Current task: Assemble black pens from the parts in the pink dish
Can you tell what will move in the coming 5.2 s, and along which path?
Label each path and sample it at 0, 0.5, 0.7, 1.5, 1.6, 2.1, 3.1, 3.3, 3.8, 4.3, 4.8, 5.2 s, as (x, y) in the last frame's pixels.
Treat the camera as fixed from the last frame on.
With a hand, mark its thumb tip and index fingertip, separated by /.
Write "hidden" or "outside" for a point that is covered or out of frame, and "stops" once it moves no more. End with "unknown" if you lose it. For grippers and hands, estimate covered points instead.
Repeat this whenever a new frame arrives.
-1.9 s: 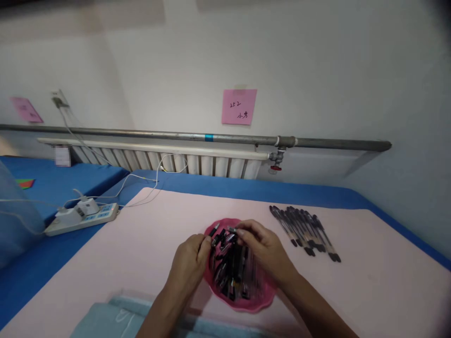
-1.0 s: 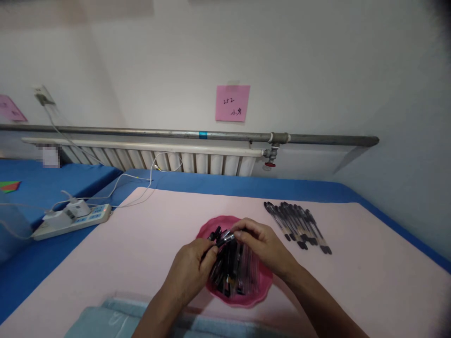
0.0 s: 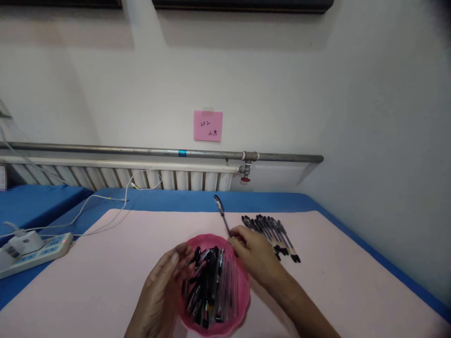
black capped pen: (225, 221) (245, 232) (243, 239) stops
clear and black pen cap: (218, 203) (240, 222) stops
clear pen barrel: hidden hidden hidden hidden hidden (215, 279) (221, 262) (222, 263) (205, 270) (183, 262) (179, 260) (163, 256)
black ink refill: hidden hidden hidden hidden hidden (191, 253) (165, 253) (166, 253) (174, 257) (158, 251) (160, 241) (152, 232)
left hand: (179, 251)/(183, 246) (175, 252)/(179, 250) (181, 258)/(185, 257) (198, 295)/(204, 282) (199, 293)/(205, 283) (196, 268)/(196, 272) (175, 253)/(170, 253) (176, 253)/(172, 254) (179, 254)/(179, 255) (160, 249)/(160, 249) (177, 252)/(184, 252) (164, 246)/(169, 240)
right hand: (231, 238)/(226, 243) (256, 240)/(250, 240) (235, 241)/(230, 247) (218, 272)/(213, 280) (216, 272)/(212, 282) (217, 253)/(205, 260) (200, 264)/(198, 262) (201, 263)/(199, 261) (198, 272)/(194, 246) (197, 276)/(190, 269) (193, 271)/(194, 265) unknown

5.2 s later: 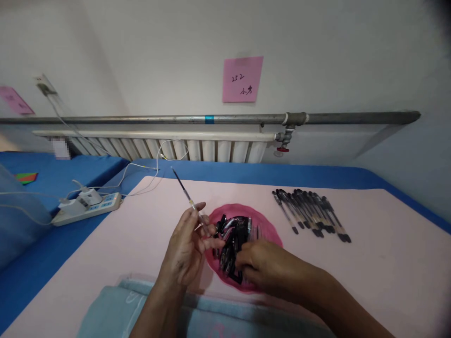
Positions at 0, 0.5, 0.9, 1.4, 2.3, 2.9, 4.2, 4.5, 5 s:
clear pen barrel: (199, 218) (206, 225) (208, 226) (210, 226) (215, 223) stops
black ink refill: (187, 195) (202, 215) (204, 217) (206, 217) (209, 217) (205, 218) (208, 219) stops
left hand: (200, 209)/(204, 204) (205, 212)/(210, 208) (207, 213)/(212, 209) (209, 215)/(211, 209) (216, 216)/(212, 214) (214, 215)/(211, 217) (214, 214)/(213, 218) (215, 215)/(214, 219) (215, 216)/(214, 215)

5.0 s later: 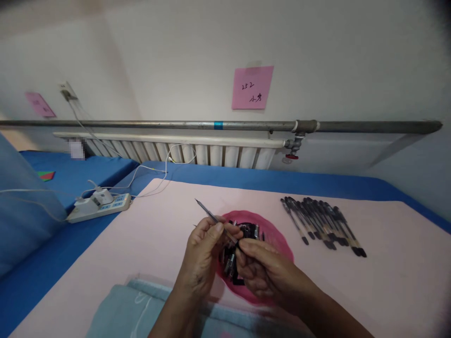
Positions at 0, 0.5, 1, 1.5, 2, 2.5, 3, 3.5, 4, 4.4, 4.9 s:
clear pen barrel: (223, 228) (217, 233) (244, 239) (260, 244) (254, 246) (243, 253) (199, 231) (200, 233) stops
black ink refill: (218, 223) (217, 226) (246, 235) (261, 240) (257, 242) hidden hidden hidden hidden hidden hidden
black ink refill: (197, 226) (197, 227) (211, 235) (214, 236) (214, 235) (212, 234) (216, 237) stops
black pen end plug: (239, 244) (218, 259) hidden hidden hidden hidden (194, 258) stops
black rubber pen grip: hidden hidden (288, 217) (276, 218) (267, 227) (249, 240) (204, 207) (205, 209) stops
left hand: (225, 222)/(224, 220) (224, 224)/(226, 219) (247, 233)/(250, 235) (262, 243)/(262, 244) (260, 240)/(258, 249) (244, 234)/(248, 251) (203, 210)/(208, 211) (205, 213)/(207, 213) stops
right hand: (239, 236)/(244, 259) (249, 283)/(240, 284) (290, 214)/(283, 206) (281, 216)/(275, 209) (266, 227)/(264, 222) (251, 235)/(255, 243) (257, 228)/(255, 230) (260, 229)/(255, 231) (255, 236)/(247, 238) (272, 246)/(260, 252) (266, 256)/(254, 259)

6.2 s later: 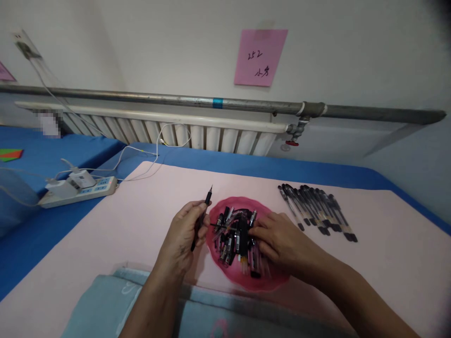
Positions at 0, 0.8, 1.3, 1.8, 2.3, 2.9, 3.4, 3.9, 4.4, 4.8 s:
clear pen barrel: (199, 224) (209, 227) (233, 237) (234, 236) (236, 240) (237, 245) (239, 242) (241, 241) (249, 250) (234, 231)
black ink refill: (216, 225) (208, 224) (203, 222) (204, 223) (204, 223) (207, 223) (206, 223) (207, 223) (210, 224) (201, 222)
black rubber pen grip: (209, 198) (219, 205) (247, 229) (249, 229) (248, 232) (249, 236) (251, 231) (251, 229) (259, 235) (242, 214)
silver pen tip cone: hidden hidden (262, 222) (266, 221) (261, 225) (267, 226) (265, 222) (262, 221) (253, 210) (247, 203)
left hand: (208, 203)/(209, 205) (219, 208)/(217, 214) (246, 232)/(242, 234) (247, 232)/(241, 233) (246, 232)/(242, 235) (241, 235)/(235, 237) (249, 232)/(242, 235) (252, 230)/(245, 232) (261, 232)/(253, 238) (242, 215)/(233, 221)
right hand: (257, 240)/(250, 240) (253, 239)/(248, 245) (269, 221)/(260, 221) (274, 219)/(269, 218) (267, 223)/(264, 220) (270, 228)/(269, 215) (269, 221)/(269, 210) (265, 221)/(266, 212) (273, 211)/(249, 211) (275, 214)/(251, 204)

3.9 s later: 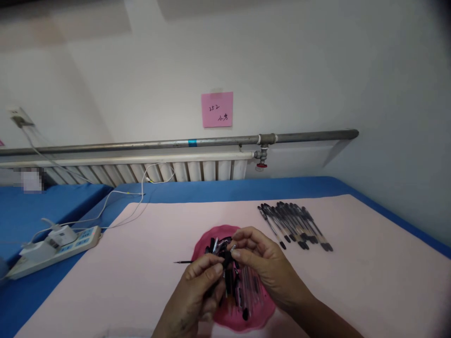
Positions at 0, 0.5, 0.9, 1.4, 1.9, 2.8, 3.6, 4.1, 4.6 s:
clear pen barrel: (218, 274) (226, 282) (211, 265) (220, 274) (211, 263) (190, 263) (204, 271) (219, 273) (200, 269)
black pen end plug: hidden hidden hidden hidden hidden (187, 295) (195, 303) (198, 306) (200, 309)
black rubber pen grip: (226, 260) (234, 264) (217, 246) (228, 257) (218, 247) (193, 237) (212, 244) (227, 255) (199, 242)
silver pen tip cone: (231, 251) (225, 241) (221, 234) hidden hidden (194, 226) (214, 233) (232, 245) (199, 230)
clear and black pen cap: hidden hidden hidden hidden hidden hidden (237, 231) (241, 226) (222, 247)
left hand: (225, 261)/(224, 263) (232, 262)/(231, 269) (215, 248)/(212, 254) (227, 257)/(227, 262) (219, 254)/(222, 253) (195, 239)/(199, 241) (212, 248)/(212, 254) (224, 258)/(226, 261) (213, 251)/(213, 253)
right hand: (233, 250)/(234, 240) (237, 239)/(220, 242) (237, 242)/(221, 236) (233, 243)/(229, 241) (236, 235)/(231, 235) (239, 253)/(228, 247) (239, 237)/(233, 236) (240, 233)/(239, 231) (224, 253)/(220, 249)

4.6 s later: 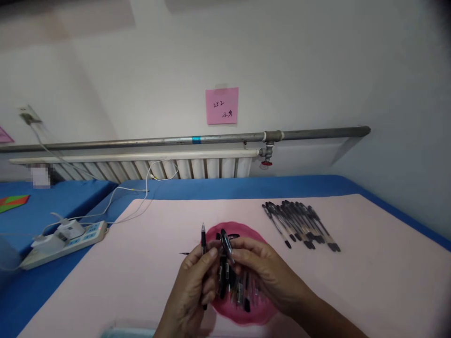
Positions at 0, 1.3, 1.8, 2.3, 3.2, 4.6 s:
clear pen barrel: (204, 266) outside hidden outside (300, 311) (288, 319)
black ink refill: (186, 253) outside hidden outside (183, 272) (183, 263)
black rubber pen grip: (204, 239) hidden hidden outside (278, 295) (266, 303)
silver pen tip cone: (203, 227) hidden hidden outside (265, 281) (254, 293)
clear and black pen cap: (227, 244) outside hidden hidden (239, 262) (232, 272)
left hand: (217, 248)/(218, 250) outside unknown

